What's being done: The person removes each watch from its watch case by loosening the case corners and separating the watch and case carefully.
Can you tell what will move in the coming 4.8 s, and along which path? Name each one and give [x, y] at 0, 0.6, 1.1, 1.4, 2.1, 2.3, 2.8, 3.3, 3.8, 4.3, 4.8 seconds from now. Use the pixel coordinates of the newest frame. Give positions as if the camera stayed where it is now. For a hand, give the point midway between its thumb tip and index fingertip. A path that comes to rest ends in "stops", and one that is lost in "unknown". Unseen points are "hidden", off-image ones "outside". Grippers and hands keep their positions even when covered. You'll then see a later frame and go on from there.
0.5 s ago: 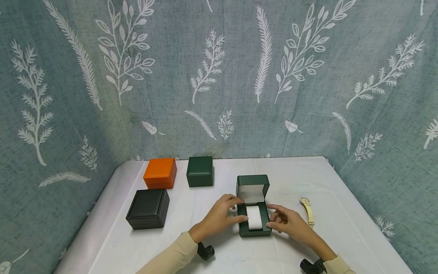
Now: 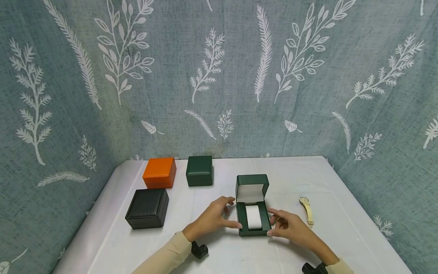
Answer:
open green watch box with white cushion: [253, 207] [252, 207] [252, 205] [257, 198] [274, 175] [279, 171] [285, 164] stops
left hand: [233, 211] [234, 214] [236, 213] [239, 206] [256, 185] [262, 183] [269, 172] [271, 173] [273, 177] [268, 181] [262, 183]
right hand: [261, 220] [260, 220] [260, 219] [263, 212] [279, 190] [284, 185] [290, 177] [292, 177] [292, 179] [294, 181] [295, 183]

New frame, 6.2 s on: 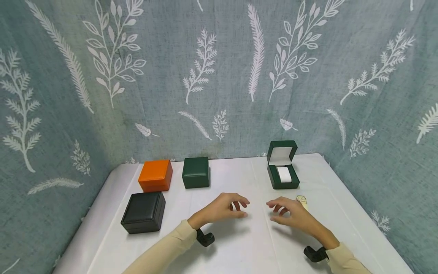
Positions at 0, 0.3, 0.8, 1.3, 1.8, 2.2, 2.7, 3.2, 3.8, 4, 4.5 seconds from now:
left hand: [242, 208] [240, 210] [230, 204] [210, 195] [178, 186] [154, 186] [119, 192] [116, 207] [121, 208] stops
right hand: [262, 211] [262, 213] [255, 213] [240, 210] [227, 206] [205, 207] [184, 216] [167, 223] [156, 227] [153, 227] [151, 226]

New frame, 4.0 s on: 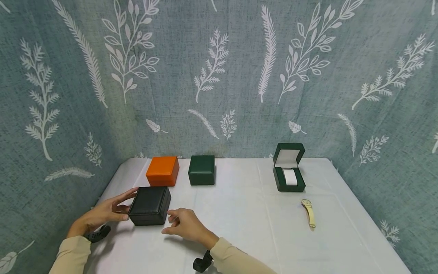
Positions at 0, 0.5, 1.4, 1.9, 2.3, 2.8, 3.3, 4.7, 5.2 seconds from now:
black watch box: [150, 205] [150, 205] [149, 206] [154, 208] [160, 205] [175, 206] [190, 205] [228, 207] [238, 209]
left hand: [129, 200] [131, 199] [131, 202] [134, 201] [141, 200] [158, 199] [172, 199] [208, 200] [219, 201]
right hand: [159, 221] [157, 220] [158, 215] [162, 215] [170, 211] [184, 210] [198, 211] [233, 215] [244, 218]

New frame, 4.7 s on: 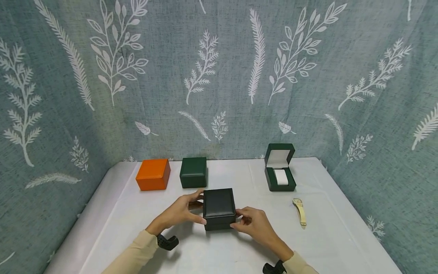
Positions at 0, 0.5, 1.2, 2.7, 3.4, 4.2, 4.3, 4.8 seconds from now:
black watch box: [219, 209] [230, 210] [240, 211] stops
left hand: [200, 202] [211, 203] [221, 205] [223, 212] stops
right hand: [226, 217] [236, 219] [246, 222] [243, 210] [243, 208] [243, 201] [243, 200] [243, 196]

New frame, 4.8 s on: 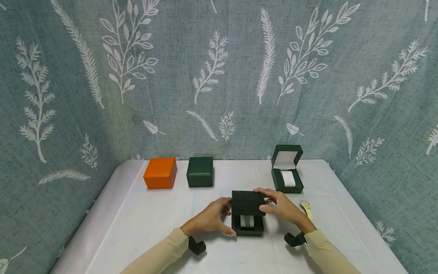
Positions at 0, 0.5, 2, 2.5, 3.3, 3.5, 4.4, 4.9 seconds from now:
right hand: [251, 197] [251, 190] [255, 186] [257, 196] [252, 213] stops

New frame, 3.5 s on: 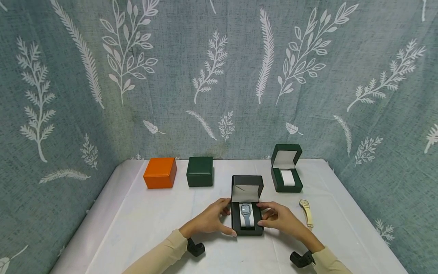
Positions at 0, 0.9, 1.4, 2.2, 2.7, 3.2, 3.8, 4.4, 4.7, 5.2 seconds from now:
left hand: [229, 213] [235, 214] [237, 213] [239, 214] [240, 212] [240, 212] stops
right hand: [252, 212] [252, 213] [252, 212] [251, 213] [252, 213] [252, 210] [247, 207] [243, 209] stops

